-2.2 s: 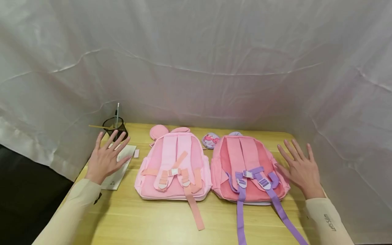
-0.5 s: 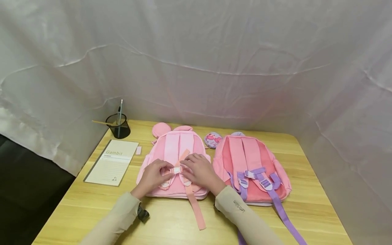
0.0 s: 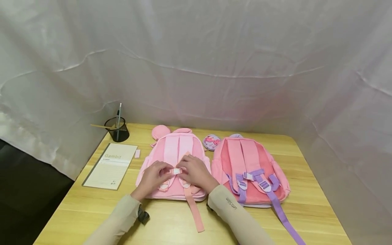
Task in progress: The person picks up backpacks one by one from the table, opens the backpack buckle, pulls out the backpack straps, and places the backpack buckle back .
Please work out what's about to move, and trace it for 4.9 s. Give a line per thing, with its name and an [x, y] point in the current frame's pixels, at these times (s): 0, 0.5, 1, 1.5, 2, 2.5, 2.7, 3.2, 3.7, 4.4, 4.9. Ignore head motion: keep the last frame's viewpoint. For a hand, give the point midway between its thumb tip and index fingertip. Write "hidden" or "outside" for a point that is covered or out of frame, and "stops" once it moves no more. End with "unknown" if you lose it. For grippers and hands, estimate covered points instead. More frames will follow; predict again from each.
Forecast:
right hand: [179, 171] [178, 171] [179, 172] [179, 172] [180, 173] [182, 172] [182, 172] [183, 171] [183, 169] stops

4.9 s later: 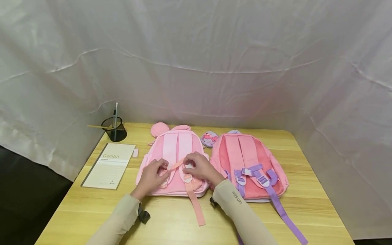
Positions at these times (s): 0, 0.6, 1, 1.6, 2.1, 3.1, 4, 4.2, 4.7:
right hand: [184, 168] [177, 165] stops

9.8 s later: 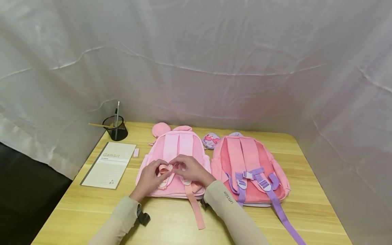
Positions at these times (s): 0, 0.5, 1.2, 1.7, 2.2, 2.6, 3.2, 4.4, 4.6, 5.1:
peach backpack chest strap with white buckle: [168, 167] [168, 167] [169, 167] [170, 166] [170, 166] [170, 165] [172, 164] [172, 161] stops
right hand: [172, 167] [173, 168] [174, 167] [174, 168] [174, 168] [174, 166] [175, 164] [174, 161] stops

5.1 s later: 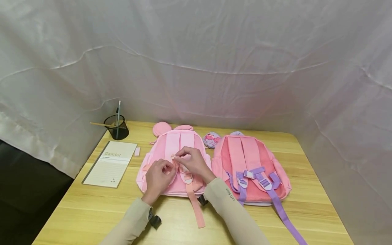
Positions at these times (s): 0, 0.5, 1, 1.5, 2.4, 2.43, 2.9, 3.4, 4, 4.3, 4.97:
left hand: [175, 168] [174, 164] [175, 165] [175, 157] [174, 154] [174, 154] [174, 155] [175, 156] [175, 156] [175, 157] [177, 159]

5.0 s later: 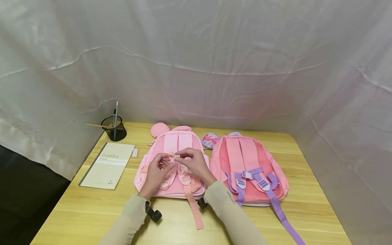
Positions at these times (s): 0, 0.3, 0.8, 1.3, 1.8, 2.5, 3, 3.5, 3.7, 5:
peach backpack chest strap with white buckle: [173, 157] [173, 157] [174, 158] [177, 159] [178, 159] [181, 157] [185, 157] [190, 160] [190, 161] [193, 165]
left hand: [175, 160] [177, 165] [178, 169] [179, 171] stops
right hand: [176, 156] [177, 156] [177, 156] [179, 151] [180, 151] [183, 149] [190, 150] [199, 154] [201, 156] [203, 161]

